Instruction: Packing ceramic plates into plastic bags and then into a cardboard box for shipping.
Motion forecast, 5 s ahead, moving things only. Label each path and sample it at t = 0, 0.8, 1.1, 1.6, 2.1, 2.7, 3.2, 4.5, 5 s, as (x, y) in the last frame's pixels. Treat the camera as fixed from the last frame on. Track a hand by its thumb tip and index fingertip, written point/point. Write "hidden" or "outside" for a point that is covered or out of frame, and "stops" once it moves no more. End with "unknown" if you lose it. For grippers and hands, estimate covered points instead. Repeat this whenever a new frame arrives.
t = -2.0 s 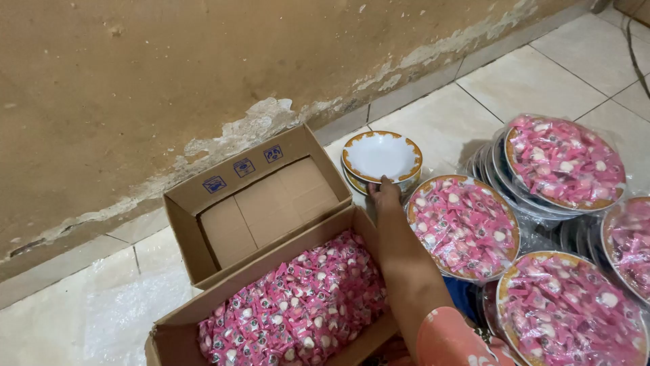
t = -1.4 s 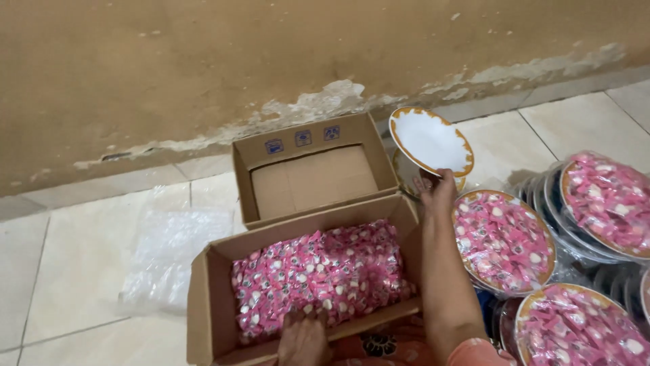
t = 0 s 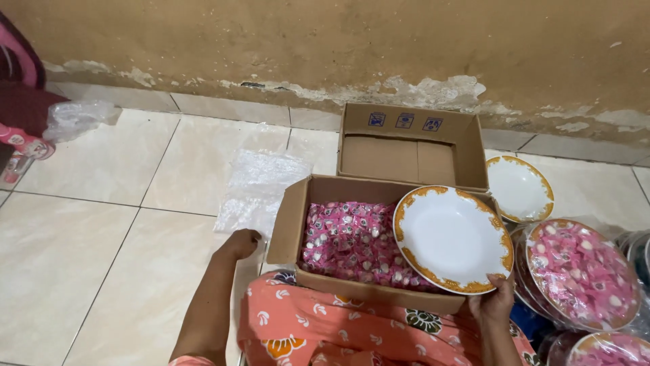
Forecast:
white ceramic plate with gold rim: (453, 240) (458, 236) (457, 236) (458, 237) (464, 243) (535, 257) (528, 259) (542, 350) outside
clear plastic bag: (260, 191) (258, 190) (245, 186) (244, 179) (305, 119) (365, 237) (381, 229) (386, 252) (383, 265)
left hand: (251, 243)/(259, 236) (256, 215)/(258, 208) (255, 229)/(240, 221) (194, 183)/(204, 182) (302, 193)/(301, 188) (337, 312)/(341, 320) (429, 246)/(426, 239) (382, 281)/(385, 283) (389, 312)/(398, 312)
right hand: (489, 279)/(501, 252) (491, 276)/(503, 252) (490, 277)/(502, 253) (489, 278)/(503, 254) (503, 282)/(516, 262) (568, 312)/(591, 292) (566, 314)/(586, 295) outside outside

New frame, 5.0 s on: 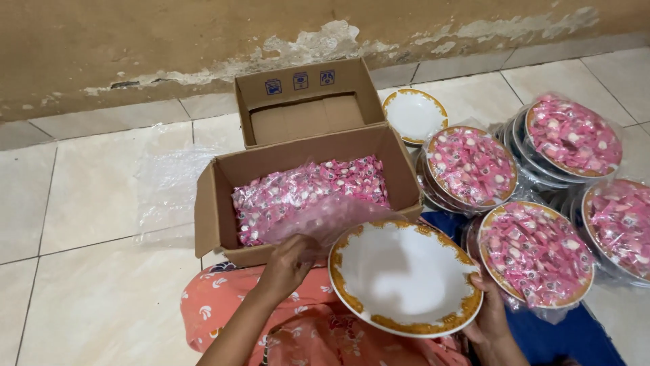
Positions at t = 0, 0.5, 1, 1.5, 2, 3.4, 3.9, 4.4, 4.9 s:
white ceramic plate with gold rim: (405, 278) (364, 255) (343, 236) (333, 238) (314, 220) (314, 217) (315, 216) (314, 208) (310, 215)
clear plastic bag: (320, 222) (325, 228) (321, 218) (326, 218) (319, 235) (322, 231) (319, 224) (320, 225) (315, 225)
left hand: (311, 253)/(318, 249) (324, 280)/(337, 276) (287, 265)/(295, 255) (301, 266)/(301, 259) (296, 268)/(300, 255) (288, 257)/(292, 256) (270, 246)/(266, 234) (272, 254)/(267, 245) (266, 230)/(267, 229)
right hand: (472, 280)/(454, 257) (422, 260)/(410, 248) (382, 257)/(390, 234) (389, 224)/(392, 196) (376, 235)/(374, 232) (380, 199)/(373, 201) (367, 220)/(363, 200) (383, 223)/(378, 217) (363, 228)/(364, 223)

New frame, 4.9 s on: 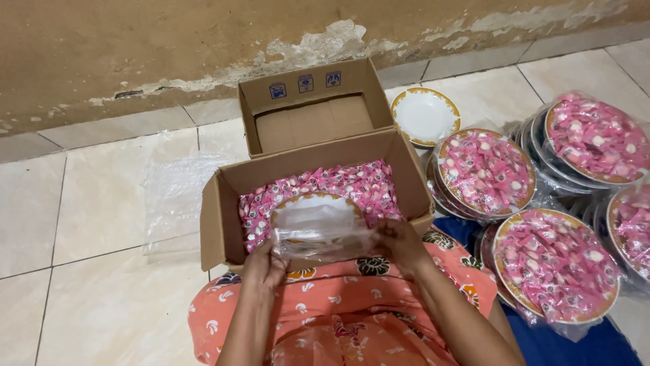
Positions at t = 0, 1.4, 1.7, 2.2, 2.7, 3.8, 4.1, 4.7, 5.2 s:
clear plastic bag: (323, 234) (331, 231) (328, 219) (327, 214) (324, 226) (327, 213) (325, 215) (323, 217) (325, 212)
left hand: (274, 238)/(275, 237) (283, 239)/(284, 231) (278, 223)/(277, 217) (275, 218)/(276, 221) (283, 237)/(283, 230) (271, 215)/(277, 217) (280, 217)/(279, 211) (282, 220)/(281, 217) (278, 214)/(281, 216)
right hand: (373, 238)/(374, 232) (388, 232)/(381, 226) (379, 219)/(376, 211) (375, 194)/(373, 188) (370, 217)/(372, 205) (371, 190)/(377, 184) (359, 206)/(367, 195) (366, 205)/(362, 198) (371, 189)/(375, 181)

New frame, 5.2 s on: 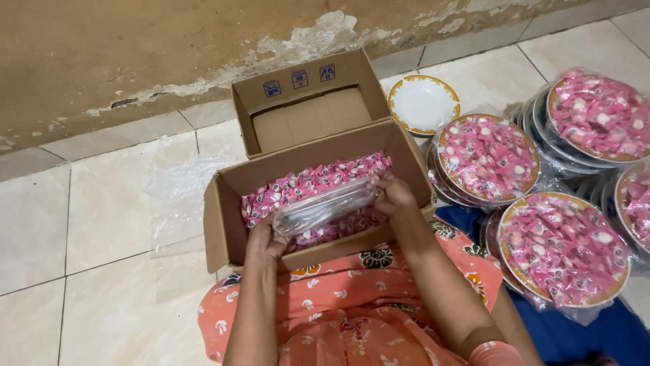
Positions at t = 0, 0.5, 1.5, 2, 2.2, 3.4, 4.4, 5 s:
left hand: (278, 212)/(281, 214) (281, 219)/(275, 220) (289, 215)/(286, 210) (293, 223)/(302, 217) (303, 225)/(297, 198) (275, 217)/(272, 191) (257, 222)/(259, 215) (293, 217)/(301, 201)
right hand: (370, 182)/(374, 173) (358, 202)/(360, 190) (369, 187)/(370, 177) (363, 217)/(344, 202) (361, 211)/(344, 187) (362, 182)/(357, 161) (373, 182)/(370, 179) (374, 171)/(371, 170)

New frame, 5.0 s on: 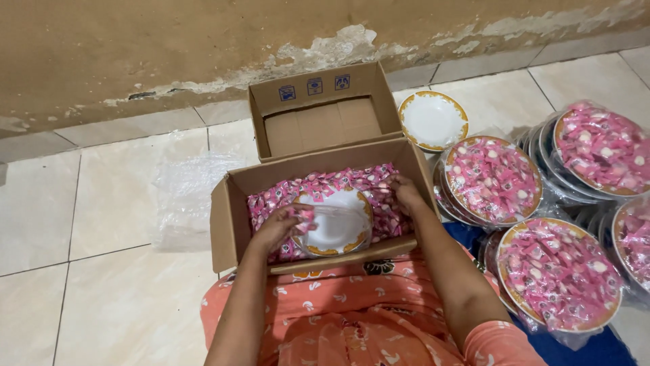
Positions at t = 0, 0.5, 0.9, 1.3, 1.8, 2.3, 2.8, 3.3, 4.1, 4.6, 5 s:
handful of pink wrapped candies: (304, 220) (327, 215) (334, 223) (334, 223) (334, 223) (334, 223) hidden hidden hidden hidden hidden
handful of pink wrapped candies: (387, 190) (354, 213) hidden hidden hidden hidden hidden hidden hidden hidden hidden
handful of pink wrapped candies: hidden hidden hidden hidden hidden (271, 216) (312, 221) (333, 229) hidden hidden hidden
left hand: (306, 222)/(314, 207) (325, 228)/(329, 202) (282, 212)/(281, 205) (287, 256)/(285, 247) (275, 231)/(276, 221) (275, 219)/(275, 216) (316, 230)/(317, 220) (335, 240)/(337, 224) (289, 261)/(288, 253) (290, 243)/(288, 236) (286, 259)/(285, 248)
right hand: (385, 181)/(382, 180) (366, 205)/(353, 204) (384, 216)/(380, 205) (382, 233)/(377, 218) (388, 208)/(384, 206) (386, 193)/(387, 193) (358, 220)/(353, 215) (375, 199)/(373, 191) (382, 225)/(376, 216) (384, 197)/(384, 196) (389, 188)/(389, 188)

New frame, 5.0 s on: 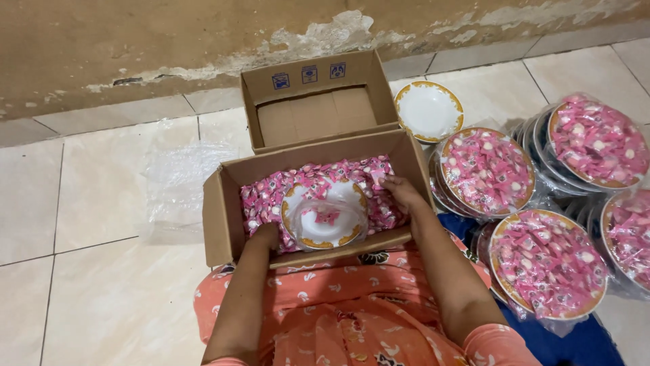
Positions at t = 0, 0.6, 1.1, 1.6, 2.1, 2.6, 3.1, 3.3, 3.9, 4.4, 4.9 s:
handful of pink wrapped candies: hidden hidden hidden hidden (267, 208) (315, 214) hidden hidden hidden hidden hidden
left hand: (275, 250)/(273, 239) (279, 248)/(279, 242) (283, 250)/(280, 243) (286, 250)/(284, 245) (272, 215)/(272, 203) (319, 224)/(322, 206) (285, 187)/(281, 178) (275, 205)/(269, 196) (278, 250)/(275, 237) (264, 215)/(262, 217) (267, 196)/(270, 194)
right hand: (378, 179)/(378, 178) (336, 221)/(330, 212) (375, 224)/(374, 216) (372, 232)/(366, 223) (376, 229)/(368, 223) (373, 198)/(359, 193) (347, 206)/(333, 200) (334, 219)/(318, 216) (370, 227)/(366, 213) (369, 198)/(366, 193) (366, 222)/(364, 216)

